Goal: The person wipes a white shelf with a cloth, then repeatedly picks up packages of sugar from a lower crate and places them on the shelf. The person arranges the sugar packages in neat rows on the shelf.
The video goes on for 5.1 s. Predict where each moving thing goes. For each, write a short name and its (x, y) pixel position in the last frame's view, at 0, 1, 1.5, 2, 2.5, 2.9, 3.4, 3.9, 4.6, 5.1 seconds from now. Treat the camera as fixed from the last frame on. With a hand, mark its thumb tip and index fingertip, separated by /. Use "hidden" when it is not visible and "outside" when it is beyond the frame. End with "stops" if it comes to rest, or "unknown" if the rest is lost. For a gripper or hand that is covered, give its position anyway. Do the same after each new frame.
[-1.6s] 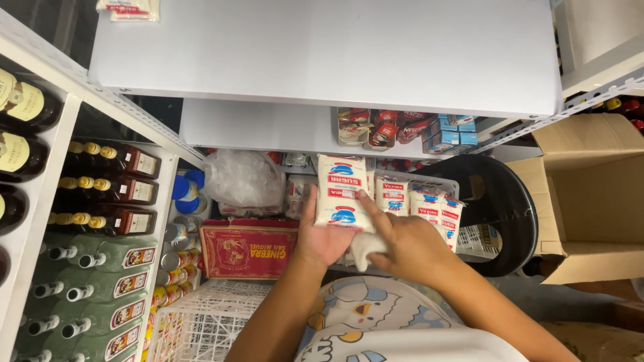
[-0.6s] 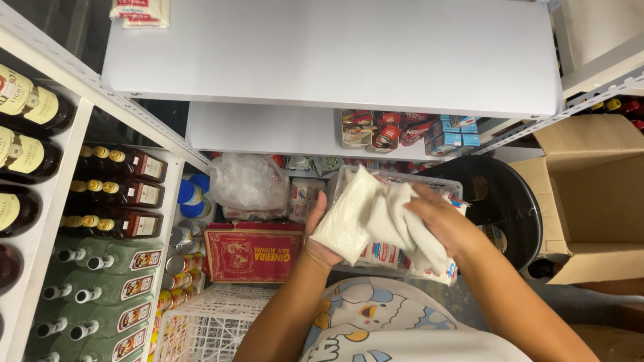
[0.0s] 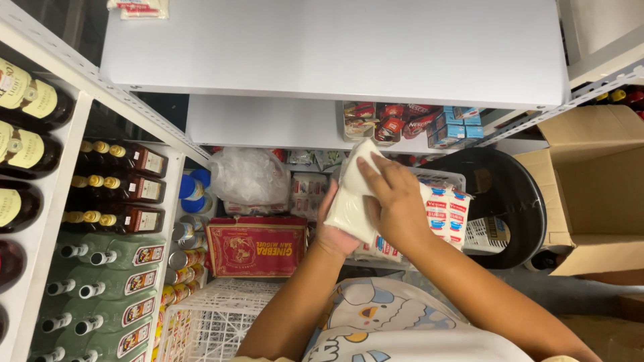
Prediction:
white cloth: (362, 169) (397, 244) (391, 239) (388, 248) stops
Victoria sugar packet: (352, 206) (324, 197) (327, 198) (365, 209) (274, 142) (183, 102) (155, 87) (154, 85) (156, 85) (147, 56)
left hand: (333, 178)/(362, 167) (294, 179)/(326, 162) (301, 185)/(330, 173) (362, 206)/(359, 180) (256, 173)/(249, 151) (172, 139)/(161, 135) (145, 121)/(120, 123) (165, 123)/(129, 117) (175, 127)/(135, 112) (203, 161)/(182, 150)
right hand: (372, 198)/(361, 160) (396, 235)/(394, 222) (398, 215)/(398, 194) (363, 188)/(349, 192) (269, 118)/(262, 113) (167, 73)/(167, 51) (146, 67)/(152, 43) (145, 64)/(159, 50) (152, 65)/(160, 49) (202, 94)/(202, 81)

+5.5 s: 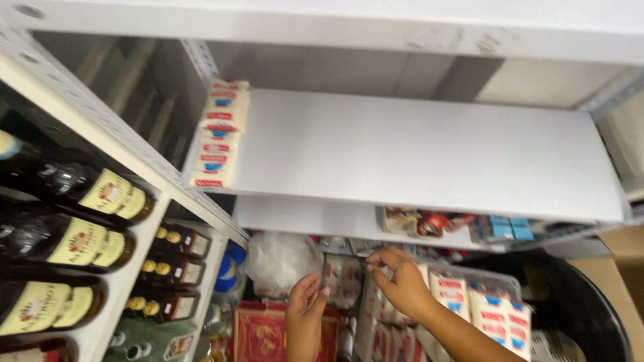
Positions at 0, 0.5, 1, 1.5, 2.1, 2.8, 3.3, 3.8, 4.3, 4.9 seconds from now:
white cloth: (433, 348) (442, 331) (460, 335) (494, 356) outside (460, 294) (451, 335) outside outside outside
Victoria sugar packet: hidden (417, 342) (426, 347) (443, 356) (435, 326) (453, 338) (429, 298) (429, 301) (441, 311) (445, 343)
left hand: (324, 291)/(314, 275) (400, 337)/(396, 324) (422, 338)/(409, 330) (445, 349)/(435, 342) (400, 297)/(428, 289) (409, 290)/(446, 291) (390, 277)/(428, 279) (407, 279)/(429, 276) (413, 280)/(441, 282) (420, 294)/(459, 300)
right hand: (373, 270)/(372, 262) (436, 351)/(444, 318) (465, 345)/(472, 314) (489, 348)/(477, 330) (483, 354)/(458, 335) (461, 296)/(450, 268) (455, 358)/(434, 319) outside/(445, 360) outside/(462, 357) (512, 350)/(489, 318)

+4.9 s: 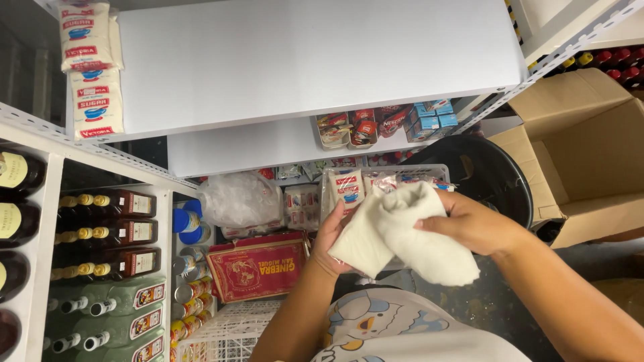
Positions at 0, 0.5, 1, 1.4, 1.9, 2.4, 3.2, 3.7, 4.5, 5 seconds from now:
white cloth: (425, 233) (380, 157) (341, 210) (333, 246) (403, 228) (409, 211) (396, 204) hidden hidden hidden
Victoria sugar packet: (364, 237) (369, 215) (362, 185) (353, 198) (318, 202) (329, 210) (327, 207) (222, 161) (87, 110) (86, 116)
left hand: (340, 200)/(376, 196) (334, 198)/(378, 191) (324, 199)/(352, 188) (322, 193)/(357, 183) (288, 194)/(315, 177) (301, 204)/(326, 191) (333, 226)/(317, 197) (204, 197)/(189, 184) (117, 138)/(55, 149) (116, 140)/(64, 140)
right hand: (416, 227)/(399, 205) (389, 176)/(387, 140) (352, 239)/(340, 196) (346, 270)/(334, 231) (402, 217)/(399, 206) (405, 205)/(417, 183) (338, 186)/(323, 197) (219, 134)/(213, 136) (71, 80)/(74, 65) (67, 83)/(72, 64)

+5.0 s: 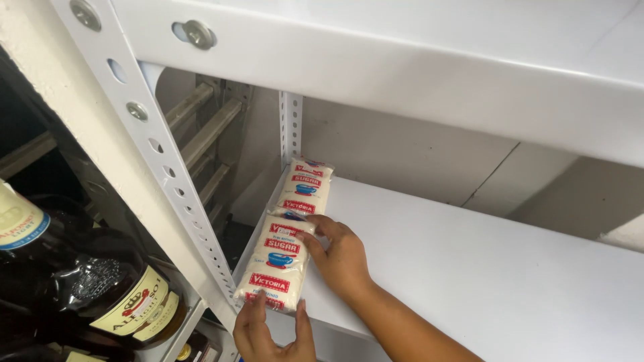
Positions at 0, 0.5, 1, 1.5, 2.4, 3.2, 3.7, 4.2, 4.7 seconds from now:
Victoria sugar packet: (279, 259) (280, 258) (296, 247) stops
left hand: (301, 306)/(261, 292) (295, 313)/(263, 293) (309, 333)/(265, 316) outside outside outside outside outside outside
right hand: (300, 236)/(310, 217) (303, 236)/(320, 223) (323, 235)/(327, 230) outside outside outside outside outside outside

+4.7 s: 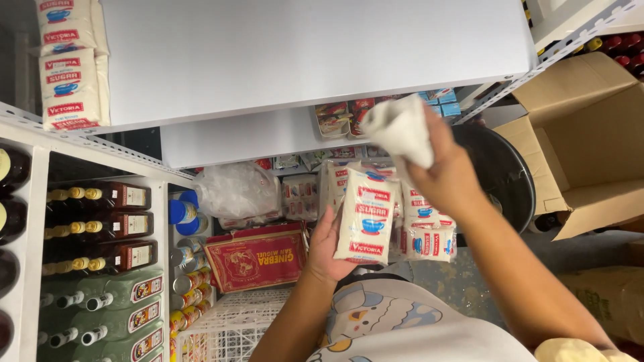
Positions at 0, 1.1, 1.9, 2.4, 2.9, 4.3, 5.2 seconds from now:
white cloth: (401, 131) (402, 206) (416, 177) (360, 210) (357, 139) (364, 243) (368, 239)
Victoria sugar packet: (367, 216) (337, 181) (383, 172) (372, 168) (363, 186) (313, 188) (334, 199)
left hand: (329, 206)/(362, 196) (320, 186)/(342, 170) (365, 180)/(356, 155) (340, 167)/(376, 156) (334, 171)/(366, 160) (282, 178)/(312, 155) (318, 190)/(313, 162)
right hand: (405, 164)/(413, 120) (405, 222)/(403, 200) (390, 204)/(417, 179) (379, 236)/(380, 196) (372, 169)/(364, 135) (378, 248)/(367, 234) (333, 186)/(329, 177)

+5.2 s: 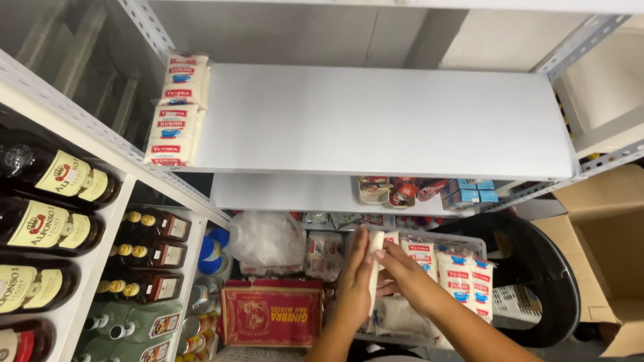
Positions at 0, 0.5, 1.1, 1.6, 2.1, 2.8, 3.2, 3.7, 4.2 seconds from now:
Victoria sugar packet: (378, 266) (340, 225) (248, 154) (201, 93) (189, 91) (190, 90) (184, 93) stops
left hand: (366, 255)/(363, 227) (318, 253)/(303, 237) (231, 198)/(228, 182) (167, 127)/(176, 117) (151, 108)/(165, 101) (159, 121)/(171, 108) (194, 191)/(215, 171) (304, 266)/(326, 251) (365, 300)/(370, 296)
right hand: (379, 253)/(373, 244) (340, 205)/(335, 203) (240, 131)/(241, 116) (205, 78)/(205, 63) (195, 73)/(197, 60) (200, 66)/(196, 58) (233, 121)/(224, 105) (351, 248)/(341, 242) (408, 310)/(407, 288)

